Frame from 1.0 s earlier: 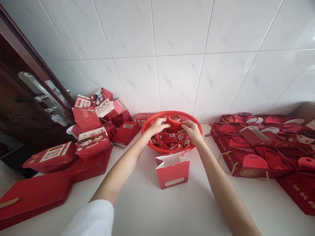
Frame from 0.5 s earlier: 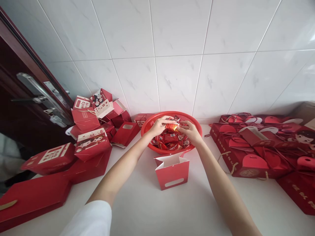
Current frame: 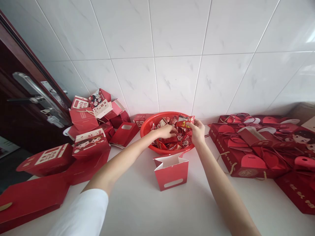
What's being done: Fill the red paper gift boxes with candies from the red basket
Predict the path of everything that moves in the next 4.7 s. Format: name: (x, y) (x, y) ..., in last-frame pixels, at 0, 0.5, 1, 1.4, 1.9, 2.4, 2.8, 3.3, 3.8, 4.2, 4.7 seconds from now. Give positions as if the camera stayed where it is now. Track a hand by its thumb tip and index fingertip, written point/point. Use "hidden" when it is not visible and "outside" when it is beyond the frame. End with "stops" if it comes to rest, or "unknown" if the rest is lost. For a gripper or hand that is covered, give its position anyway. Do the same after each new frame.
bunch of red and yellow candy packets: (186, 122) (190, 123) (186, 126) (189, 125) (189, 124) (189, 125) (186, 125) (186, 127) (186, 128) (182, 127) (196, 133)
small red wrapped candies: hidden hidden hidden hidden hidden (175, 122) (173, 122) (166, 121) (168, 121) (166, 121) (164, 132)
left hand: (176, 136)/(177, 136) (179, 130)/(172, 131) (181, 126)/(176, 130) (178, 137)/(182, 135) (177, 142)/(182, 138) (173, 127)/(179, 121) (176, 126)/(178, 118) (169, 124)/(168, 116) (171, 123)/(169, 116) (174, 124)/(171, 118) (175, 137)/(171, 129)
right hand: (187, 123)/(190, 120) (192, 118)/(195, 119) (187, 118)/(187, 118) (190, 118)/(190, 118) (192, 117)/(193, 118) (190, 119)/(191, 118) (187, 120)/(187, 118) (181, 124)/(182, 121) (182, 124)/(184, 122) (180, 121)/(180, 119) (191, 130)/(195, 127)

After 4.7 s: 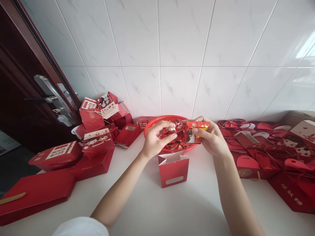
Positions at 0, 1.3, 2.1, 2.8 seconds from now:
bunch of red and yellow candy packets: (196, 131) (200, 144) (189, 140) (174, 147)
small red wrapped candies: (168, 130) (161, 150) hidden hidden
left hand: (177, 135)/(174, 128) (167, 155)/(172, 157) (167, 155)/(175, 144) (166, 150)/(176, 146)
right hand: (192, 129)/(195, 126) (196, 144)/(196, 140) (183, 137)/(186, 136) (174, 147)/(172, 149)

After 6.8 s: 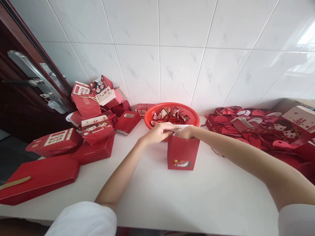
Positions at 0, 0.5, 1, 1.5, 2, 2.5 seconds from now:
red paper gift box with window: (182, 151) (183, 149) (187, 147) (183, 146) stops
left hand: (172, 132)/(182, 129) (172, 128)/(184, 127) (175, 129)/(184, 128) (181, 136)/(184, 131) (178, 133)/(182, 129) (179, 136)/(180, 136)

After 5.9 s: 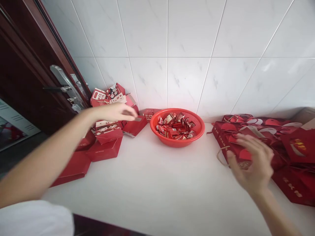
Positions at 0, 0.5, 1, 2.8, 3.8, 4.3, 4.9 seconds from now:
red paper gift box with window: (70, 168) (80, 175) (87, 180) (97, 182) (173, 162) (170, 160) (167, 161)
right hand: (230, 149)/(239, 140) (212, 163)/(212, 154) (205, 166)/(203, 161) (212, 130)/(211, 130) (174, 155)/(177, 146) (179, 149)/(179, 138) (195, 123)/(194, 125)

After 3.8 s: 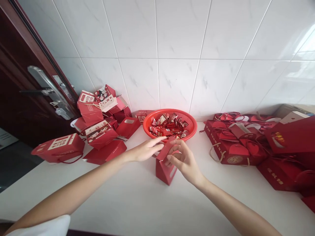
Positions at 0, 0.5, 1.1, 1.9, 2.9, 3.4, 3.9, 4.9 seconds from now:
bunch of red and white candy packets: hidden hidden hidden hidden (174, 127) (175, 124) (178, 120) (183, 118)
gold and red candy packet: hidden hidden hidden (165, 134) (165, 134) (165, 134) (165, 134) (171, 128)
left hand: (166, 144)/(168, 136) (170, 144)/(174, 138) (169, 147)/(168, 149) (168, 132)/(169, 130) (172, 121)/(174, 122) (172, 124)/(175, 120) (160, 128)/(163, 130) (168, 124)/(169, 123)
right hand: (167, 155)/(170, 146) (172, 149)/(172, 138) (187, 123)/(187, 125) (174, 133)/(177, 136) (179, 123)/(179, 122) (177, 125)/(177, 120) (180, 120)/(183, 119) (185, 116)/(186, 116)

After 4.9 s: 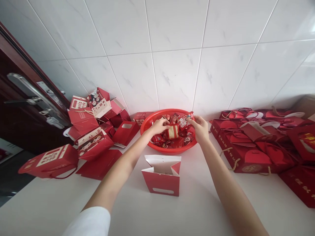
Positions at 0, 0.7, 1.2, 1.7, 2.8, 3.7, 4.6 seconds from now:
red paper gift box with window: (162, 176) (162, 176) (162, 176) (162, 176) (162, 176) (162, 176) (172, 165)
bunch of red and white candy packets: (186, 121) (193, 120) (193, 120) (192, 121) (187, 123) (189, 164) (193, 169)
red wrapped candies: hidden hidden hidden hidden (166, 127) (151, 152) (159, 145)
gold and red candy packet: (172, 132) hidden hidden hidden hidden (164, 131) (164, 131)
left hand: (169, 127)/(170, 125) (174, 138)/(178, 141) (177, 133)/(178, 132) (179, 137)/(181, 136) (169, 124)/(169, 122) (157, 156)/(162, 152) (166, 148)/(168, 142)
right hand: (188, 119)/(189, 118) (195, 114)/(196, 114) (196, 113)/(197, 115) (194, 115)/(196, 116) (189, 113)/(190, 114) (186, 167)/(172, 159) (192, 170)/(185, 175)

